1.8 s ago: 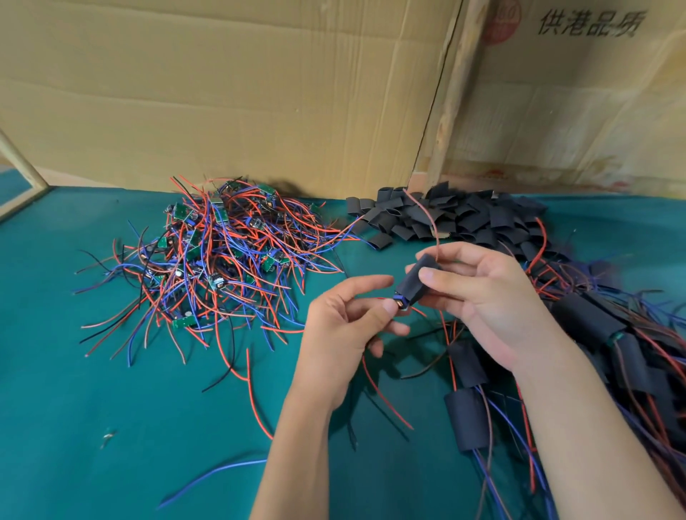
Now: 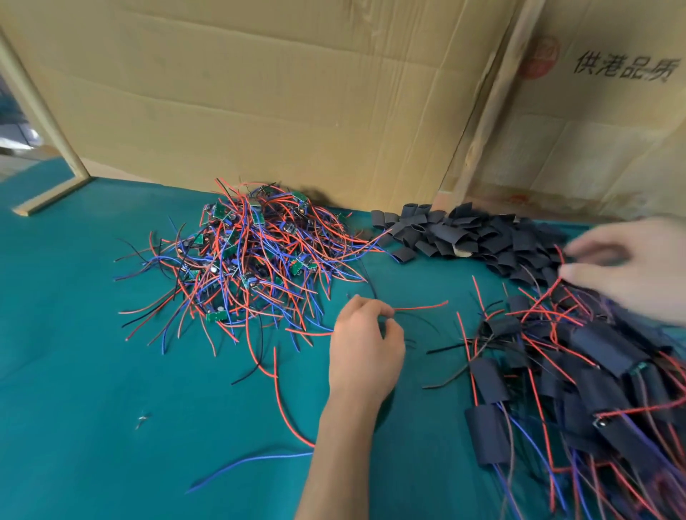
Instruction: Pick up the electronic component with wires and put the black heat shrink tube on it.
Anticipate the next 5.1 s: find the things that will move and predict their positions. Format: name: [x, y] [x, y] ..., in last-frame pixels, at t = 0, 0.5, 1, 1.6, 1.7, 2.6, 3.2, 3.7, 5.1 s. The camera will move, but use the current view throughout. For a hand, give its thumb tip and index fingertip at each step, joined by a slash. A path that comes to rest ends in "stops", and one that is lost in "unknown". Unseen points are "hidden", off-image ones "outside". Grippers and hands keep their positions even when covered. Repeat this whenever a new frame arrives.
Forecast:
small circuit board with wires: hidden hidden [311, 239] [422, 326] [425, 334] [415, 354] [413, 373] [413, 381] [407, 352]
black heat shrink tube: hidden hidden hidden hidden hidden [540, 229] [433, 327] [438, 338] [479, 300]
right hand: [550, 286]/[562, 276] [314, 288]/[310, 284] [321, 239]/[312, 240] [415, 339]/[420, 326] [427, 350]/[428, 335] [547, 240]/[552, 256] [429, 358]/[433, 306] [438, 362]/[437, 327] [472, 305]/[486, 294]

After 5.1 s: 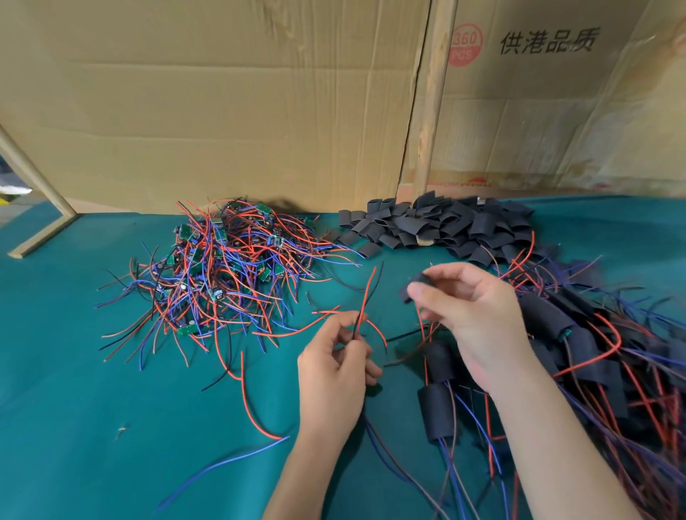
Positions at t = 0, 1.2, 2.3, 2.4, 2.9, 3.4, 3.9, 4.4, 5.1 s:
small circuit board with wires: [357, 343] [365, 338] [376, 344] [376, 345] [376, 346] [381, 332] [378, 336] [546, 328] hidden
black heat shrink tube: [418, 286] [439, 273] [399, 301] [396, 303] [400, 305] [391, 315] [380, 323] [530, 321] [530, 321]
left hand: [353, 348]/[368, 326] [360, 348]/[380, 330] [370, 340]/[387, 325] [373, 339]/[384, 323] [389, 354]/[378, 322] [378, 343]/[397, 327] [382, 332]/[380, 326] [378, 348]/[388, 334] [378, 353]/[384, 345]
right hand: [412, 292]/[423, 280] [441, 270]/[454, 269] [402, 301]/[409, 276] [400, 305]/[405, 275] [395, 308]/[399, 294] [388, 322]/[388, 301] [373, 335]/[363, 314] [556, 271]/[590, 278] [294, 250]/[292, 253]

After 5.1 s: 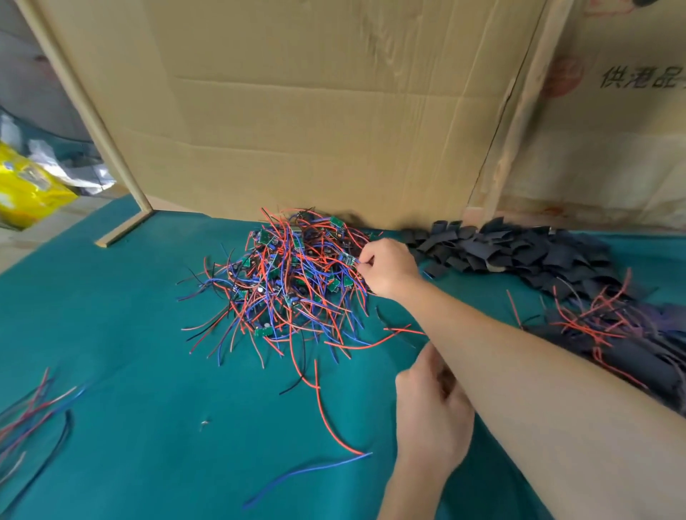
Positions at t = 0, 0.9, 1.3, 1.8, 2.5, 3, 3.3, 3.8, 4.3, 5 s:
small circuit board with wires: [354, 262] [440, 377] [440, 381] [443, 381] [438, 383] [445, 387] [447, 388] [440, 384] [446, 387] [448, 389]
black heat shrink tube: hidden hidden hidden [454, 342] [448, 339] [463, 339] [459, 352] [465, 341] [522, 314] [525, 306]
left hand: [466, 378]/[476, 371] [424, 351]/[438, 352] [426, 358]/[433, 349] [437, 351]/[458, 359] [435, 358]/[446, 367] [441, 352]/[450, 358] [443, 348]/[447, 361] [434, 349]/[442, 362] [448, 355]/[458, 358] [453, 359]/[460, 366]
right hand: [364, 264]/[361, 267] [459, 294]/[436, 277] [460, 287]/[454, 288] [461, 342]/[467, 345] [450, 356]/[446, 344] [463, 354]/[447, 340] [466, 356]/[442, 351] [444, 344]/[434, 321] [530, 311]/[532, 298] [531, 306]/[538, 288]

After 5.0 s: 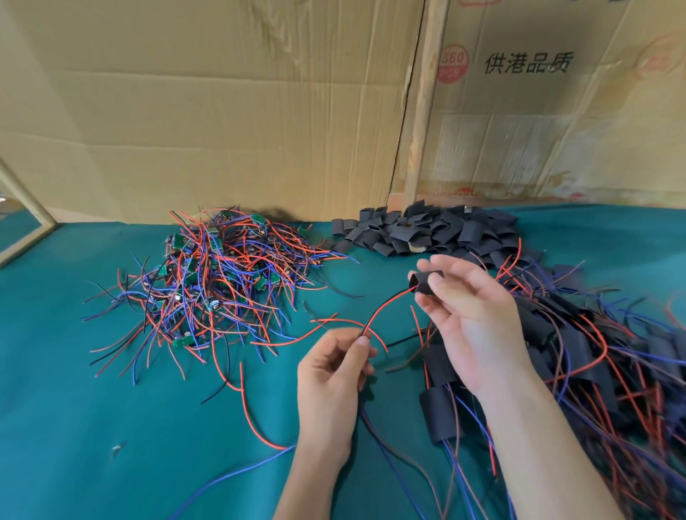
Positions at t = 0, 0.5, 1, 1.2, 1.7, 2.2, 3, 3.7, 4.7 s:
small circuit board with wires: [362, 370] [357, 372] [363, 344] [371, 344] [369, 334] [374, 336] [374, 337] [369, 346] hidden
black heat shrink tube: [424, 282] [389, 307] [370, 323] [393, 307] [384, 314] [390, 316] [388, 317] [371, 336] hidden
left hand: [366, 341]/[372, 347] [359, 359]/[376, 337] [361, 349]/[353, 322] [377, 354]/[366, 329] [368, 347]/[367, 334] [375, 354]/[378, 343] [377, 357]/[377, 349] [369, 345]/[363, 342] [360, 349]/[369, 341]
right hand: [431, 282]/[433, 264] [387, 307]/[420, 269] [366, 323]/[377, 303] [387, 307]/[392, 290] [384, 315]/[395, 279] [396, 319]/[395, 271] [393, 318]/[389, 275] [372, 340]/[364, 299] [293, 293]/[289, 283]

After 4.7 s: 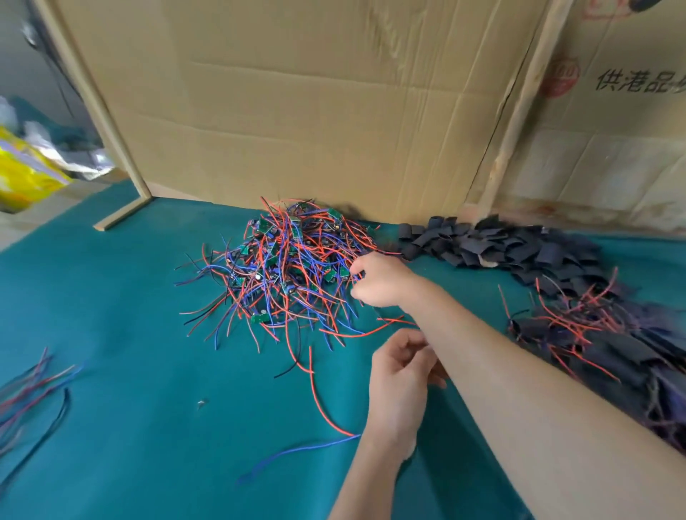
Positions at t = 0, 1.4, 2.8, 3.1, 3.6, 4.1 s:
small circuit board with wires: [355, 278] [443, 336] [445, 370] [440, 376] [434, 385] [429, 369]
left hand: [433, 354]/[445, 348] [447, 345]/[445, 333] [438, 342]/[452, 357] [431, 346]/[442, 351] [421, 363]/[441, 347] [424, 341]/[443, 337]
right hand: [365, 289]/[359, 279] [476, 354]/[475, 349] [437, 282]/[446, 276] [443, 278]/[451, 267] [486, 225]/[487, 241] [448, 352]/[468, 356]

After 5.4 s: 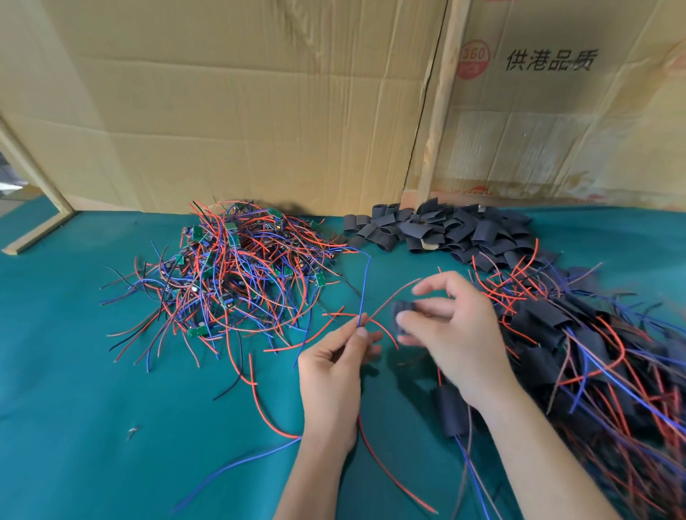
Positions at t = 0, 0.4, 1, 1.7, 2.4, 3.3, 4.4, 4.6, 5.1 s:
small circuit board with wires: [361, 354] [387, 372] [396, 409] [394, 412] [392, 395] [387, 357] [384, 340] [385, 331] [406, 269]
black heat shrink tube: [403, 314] [429, 294] [444, 279] [440, 281] [425, 295] [418, 303] [394, 322] [389, 322] [410, 261]
left hand: [362, 333]/[370, 321] [396, 355]/[410, 325] [390, 339]/[399, 345] [391, 342]/[390, 338] [401, 342]/[405, 342] [401, 344]/[396, 329] [384, 339]/[378, 327] [379, 332]/[373, 329] [396, 271]/[408, 279]
right hand: [406, 319]/[415, 298] [424, 297]/[430, 285] [448, 279]/[462, 281] [446, 282]/[457, 286] [432, 293]/[451, 280] [418, 307]/[427, 290] [403, 326]/[400, 303] [396, 327]/[395, 305] [409, 307]/[389, 282]

